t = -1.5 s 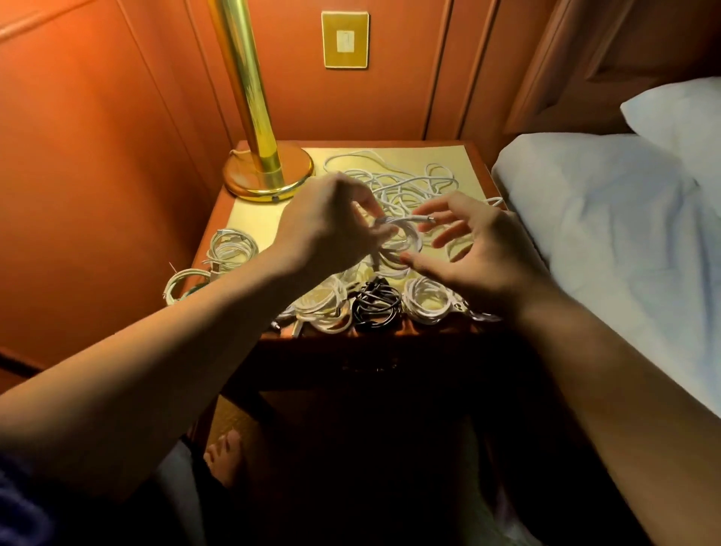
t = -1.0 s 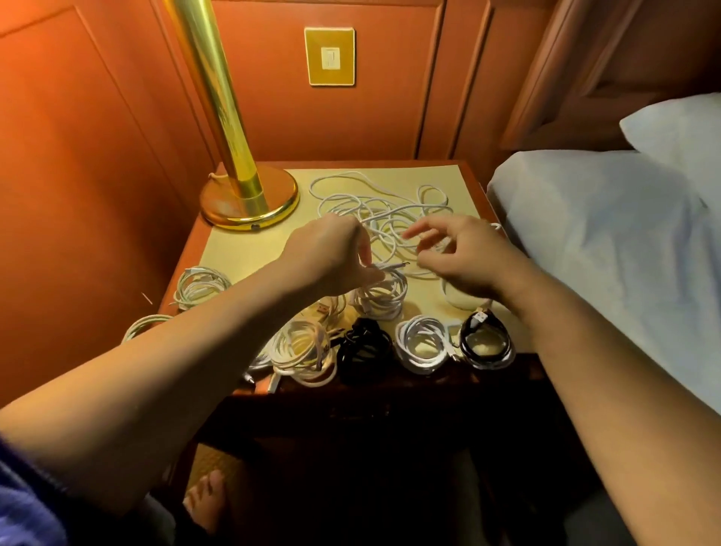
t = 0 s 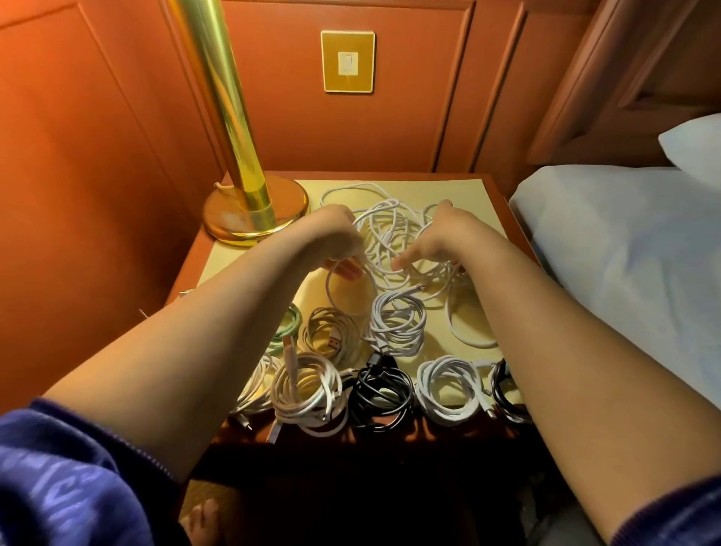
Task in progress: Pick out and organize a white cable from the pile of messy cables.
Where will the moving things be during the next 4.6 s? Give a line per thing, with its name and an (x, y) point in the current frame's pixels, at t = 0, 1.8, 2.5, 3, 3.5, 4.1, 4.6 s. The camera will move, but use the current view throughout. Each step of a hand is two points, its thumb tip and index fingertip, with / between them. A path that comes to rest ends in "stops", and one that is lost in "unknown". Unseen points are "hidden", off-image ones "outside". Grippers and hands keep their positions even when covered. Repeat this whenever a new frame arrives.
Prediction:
long white cable: (392, 240) hidden hidden hidden outside outside outside

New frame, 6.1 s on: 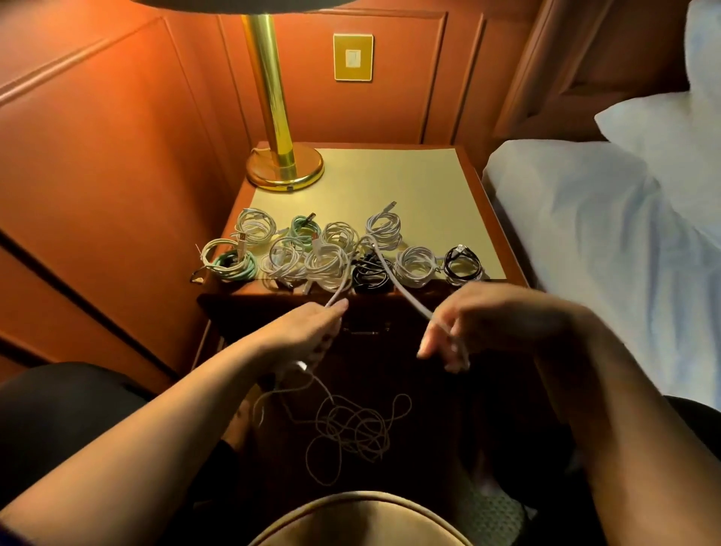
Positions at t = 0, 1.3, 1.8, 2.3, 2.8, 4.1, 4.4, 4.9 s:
long white cable: (355, 411) (354, 412) (355, 417) (346, 423) (345, 420) (338, 430) stops
left hand: (348, 301)/(326, 333) (361, 278)/(341, 303) (388, 301)/(356, 332) (326, 243)/(364, 266) (389, 292)/(377, 349) (357, 280)/(371, 315) (310, 239)/(346, 261) (370, 282)/(358, 323)
right hand: (444, 330)/(428, 353) (395, 298)/(411, 313) (400, 259)/(397, 285) (337, 347)/(357, 387) (399, 276)/(386, 271) (365, 313)/(375, 336) (351, 351)/(366, 373) (374, 291)/(365, 298)

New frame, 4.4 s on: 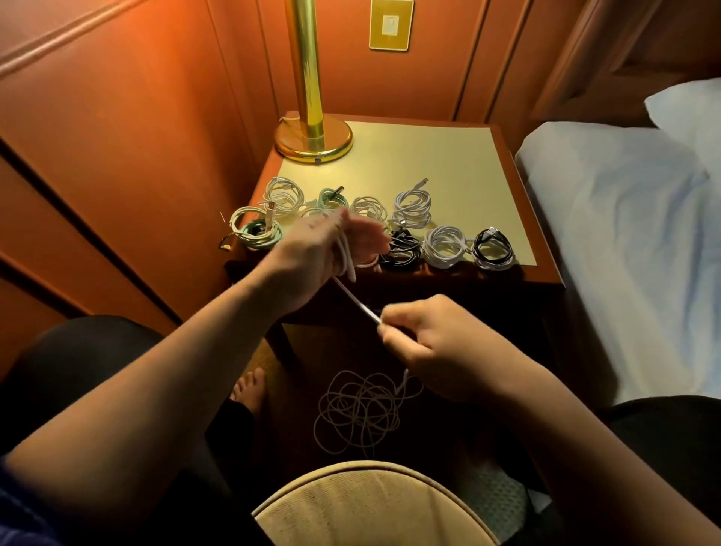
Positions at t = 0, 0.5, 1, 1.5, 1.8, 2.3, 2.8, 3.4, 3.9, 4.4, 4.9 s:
long white cable: (360, 400) (365, 402) (362, 395) (366, 389) (359, 396) (367, 392) (360, 399) (363, 391) (373, 400) (378, 381) (368, 393)
left hand: (343, 209)/(379, 234) (405, 255)/(392, 294) (382, 255)/(382, 295) (367, 216)/(382, 241) (373, 238)/(382, 271) (394, 237)/(403, 263) (395, 261)/(391, 298) (352, 207)/(367, 221) (358, 225)/(379, 259) (386, 236)/(407, 267) (390, 243)/(391, 302)
right hand: (380, 324)/(394, 347) (408, 265)/(397, 272) (384, 294)/(400, 328) (376, 293)/(382, 324) (385, 295)/(406, 331) (388, 273)/(381, 280) (390, 291)/(403, 313) (378, 276)/(381, 306) (380, 287)/(397, 322) (373, 296)/(380, 328) (399, 262)/(403, 283)

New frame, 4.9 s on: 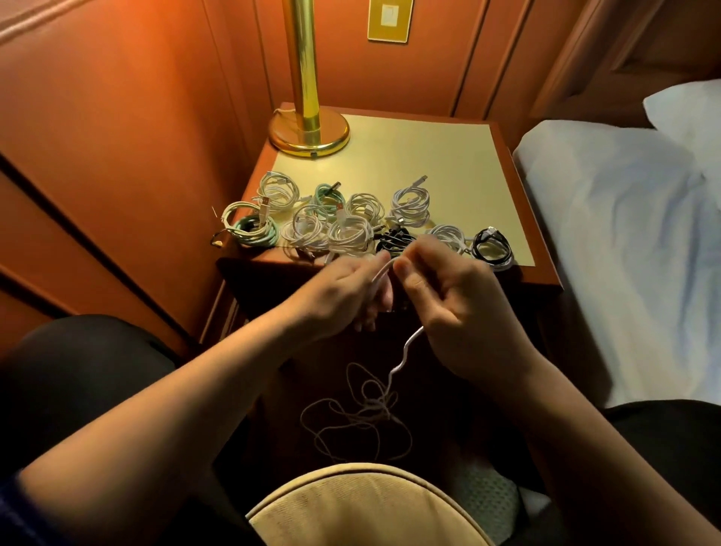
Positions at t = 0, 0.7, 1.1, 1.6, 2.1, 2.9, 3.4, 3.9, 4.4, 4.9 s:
long white cable: (366, 400) (364, 396) (380, 309) (359, 271) (378, 298) (387, 307) (370, 288) (350, 254) (391, 289) (367, 233)
left hand: (390, 244)/(390, 305) (389, 260)/(391, 310) (388, 244)/(390, 283) (370, 234)/(381, 277) (383, 232)/(389, 266) (401, 246)/(404, 298) (395, 225)/(385, 289) (346, 203)/(369, 231) (404, 241)/(409, 303) (371, 189)/(389, 221)
right hand: (400, 264)/(404, 286) (395, 274)/(404, 307) (393, 255)/(382, 273) (387, 284)/(398, 309) (371, 283)/(369, 304) (385, 265)/(379, 291) (380, 279)/(396, 284) (365, 288)/(381, 324) (408, 233)/(410, 248) (375, 290)/(400, 320)

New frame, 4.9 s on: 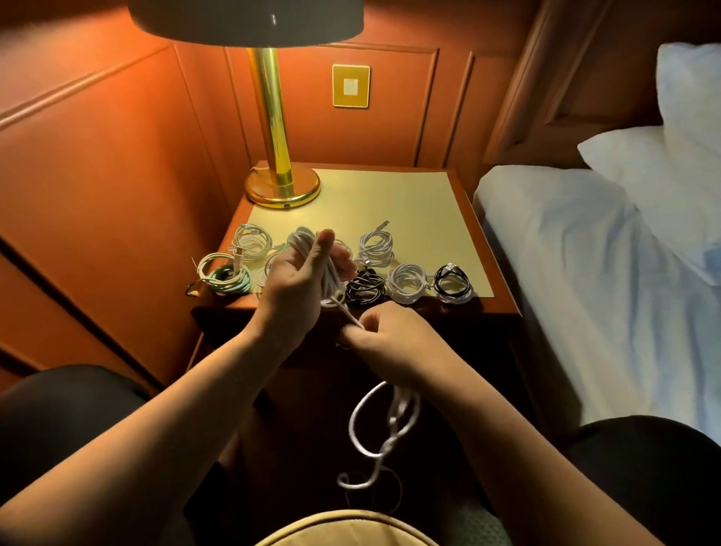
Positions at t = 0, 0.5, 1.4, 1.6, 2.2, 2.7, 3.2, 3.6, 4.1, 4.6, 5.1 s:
long white cable: (327, 276) (374, 329) (366, 335) (333, 293) (305, 265) (261, 275) (301, 272) (334, 337) (289, 276) (324, 311) (346, 327)
left hand: (327, 237)/(347, 264) (382, 282)/(379, 341) (388, 317)/(371, 345) (320, 246)/(328, 267) (336, 269)/(326, 280) (288, 278)/(268, 304) (298, 239)/(318, 243) (361, 297)/(356, 337) (320, 276)/(316, 294) (324, 261)/(335, 282) (362, 283)/(369, 332)
right hand: (337, 329)/(362, 356) (384, 265)/(384, 283) (383, 264)/(377, 293) (350, 302)/(352, 339) (358, 346)/(345, 356) (405, 307)/(415, 329) (343, 331)/(357, 362) (358, 282)/(358, 289) (341, 307)/(355, 339) (344, 313)/(351, 349) (372, 274)/(377, 282)

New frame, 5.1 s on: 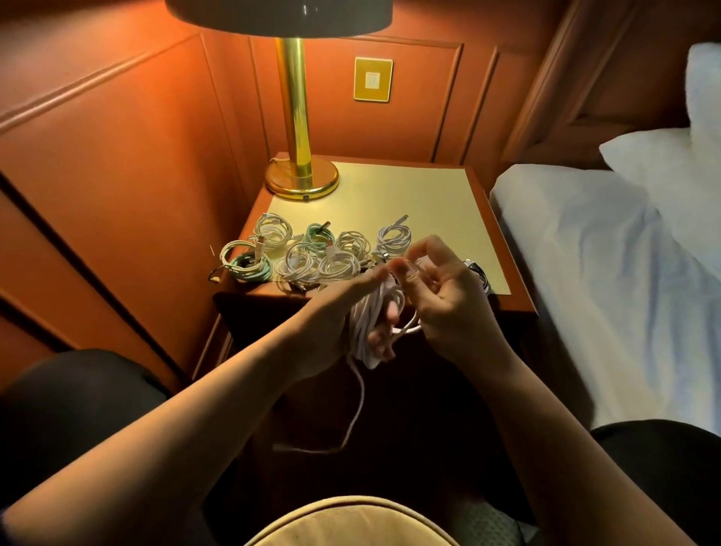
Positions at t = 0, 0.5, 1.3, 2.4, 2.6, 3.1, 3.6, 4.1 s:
long white cable: (372, 315) (319, 266) (319, 266) (378, 325) (351, 308) (347, 297) (361, 315) (369, 334)
left hand: (390, 273)/(394, 321) (339, 250)/(345, 263) (349, 263)/(347, 286) (385, 308)/(386, 309) (360, 280)/(362, 290) (346, 266)/(346, 288) (371, 283)/(372, 304) (384, 313)/(386, 318)
right hand: (398, 265)/(403, 273) (351, 323)/(365, 358) (345, 330)/(358, 374) (386, 316)/(390, 317) (396, 334)/(383, 339) (417, 287)/(393, 296) (386, 297)/(369, 320) (353, 358)/(345, 339)

